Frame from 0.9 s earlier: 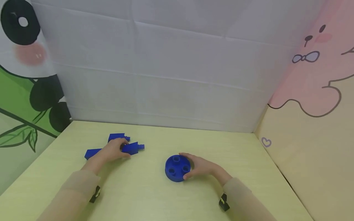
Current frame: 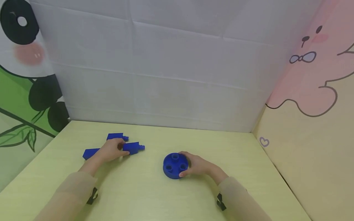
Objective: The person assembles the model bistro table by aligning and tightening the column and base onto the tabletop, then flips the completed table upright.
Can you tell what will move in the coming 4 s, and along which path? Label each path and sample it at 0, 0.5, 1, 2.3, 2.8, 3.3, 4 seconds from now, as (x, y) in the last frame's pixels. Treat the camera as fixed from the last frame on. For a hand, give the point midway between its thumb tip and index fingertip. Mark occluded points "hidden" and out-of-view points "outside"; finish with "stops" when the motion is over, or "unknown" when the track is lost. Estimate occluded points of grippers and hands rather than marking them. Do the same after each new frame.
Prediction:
blue table leg with threaded tip: (132, 148) (137, 145) (150, 141) (166, 160) stops
left hand: (124, 149) (130, 143) (146, 139) (164, 158) (167, 158) (166, 157) (162, 151)

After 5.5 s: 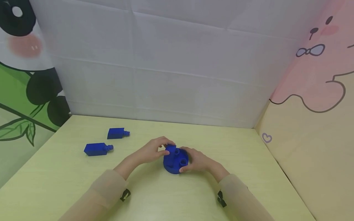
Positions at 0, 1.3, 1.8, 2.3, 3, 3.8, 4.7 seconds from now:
left hand: (168, 148) (170, 150) (170, 153) (172, 152) (171, 156) (165, 155) (163, 157)

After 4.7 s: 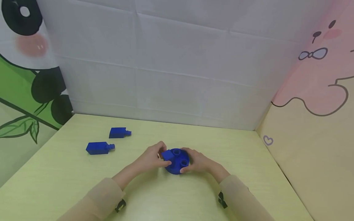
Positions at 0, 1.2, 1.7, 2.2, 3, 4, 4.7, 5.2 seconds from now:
blue round tabletop with three holes: hidden (176, 162) (176, 162) (176, 162) (173, 162) (174, 155) stops
blue table leg with threaded tip: (168, 158) (168, 158) (168, 158) (168, 156) (169, 155) (178, 155) stops
blue table leg with threaded tip: (99, 148) (99, 148) (99, 148) (99, 148) (101, 148) (118, 141) (138, 140) (154, 142)
left hand: (164, 157) (156, 151) (119, 144) (98, 146) (97, 148) (118, 137) (140, 136) (156, 137)

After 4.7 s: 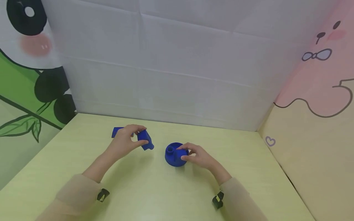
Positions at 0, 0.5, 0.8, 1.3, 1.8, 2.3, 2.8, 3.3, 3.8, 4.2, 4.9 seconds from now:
blue table leg with threaded tip: (181, 155) (181, 153) (181, 153) (182, 152) (183, 152) (183, 151) (185, 149) stops
blue table leg with threaded tip: (145, 139) (159, 142) (165, 141) (169, 142) (170, 143) (170, 143) (170, 145) stops
left hand: (142, 136) (158, 137) (165, 136) (169, 138) (169, 140) (170, 140) (170, 142) (166, 144) (170, 145) stops
right hand: (174, 153) (174, 152) (175, 151) (176, 150) (178, 149) stops

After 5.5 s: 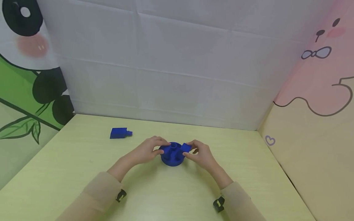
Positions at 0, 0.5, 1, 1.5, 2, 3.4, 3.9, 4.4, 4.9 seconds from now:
left hand: (163, 148) (163, 146) (164, 148) (162, 146) (162, 144) (162, 141) (164, 140) stops

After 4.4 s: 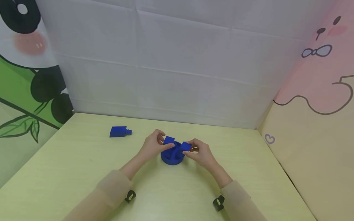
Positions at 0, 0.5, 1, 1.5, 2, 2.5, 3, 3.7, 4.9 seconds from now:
blue table leg with threaded tip: (169, 144) (169, 143) (170, 146) (171, 148) (170, 147) (170, 147) (167, 149) stops
left hand: (165, 140) (166, 140) (168, 143) (167, 143) (168, 145) (168, 146) (164, 147) (165, 147) (162, 149)

